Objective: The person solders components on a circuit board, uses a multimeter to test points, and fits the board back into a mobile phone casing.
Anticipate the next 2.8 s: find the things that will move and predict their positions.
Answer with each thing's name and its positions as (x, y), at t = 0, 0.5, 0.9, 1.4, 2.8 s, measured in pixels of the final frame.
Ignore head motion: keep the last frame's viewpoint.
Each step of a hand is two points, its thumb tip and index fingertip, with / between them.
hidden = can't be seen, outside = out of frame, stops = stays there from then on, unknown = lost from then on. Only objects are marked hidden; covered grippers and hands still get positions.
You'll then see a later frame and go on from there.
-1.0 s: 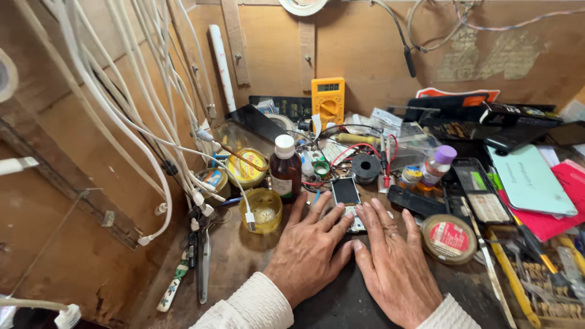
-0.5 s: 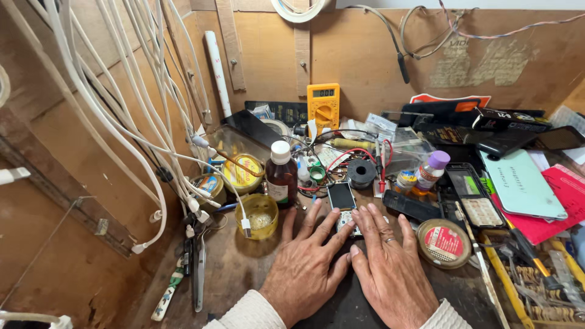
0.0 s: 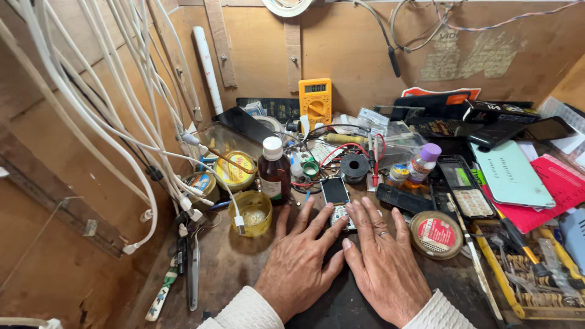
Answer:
right hand: (347, 247)/(355, 205) (347, 247)/(355, 207) (350, 246)/(353, 205) (362, 240)/(364, 201) (351, 247)/(349, 208)

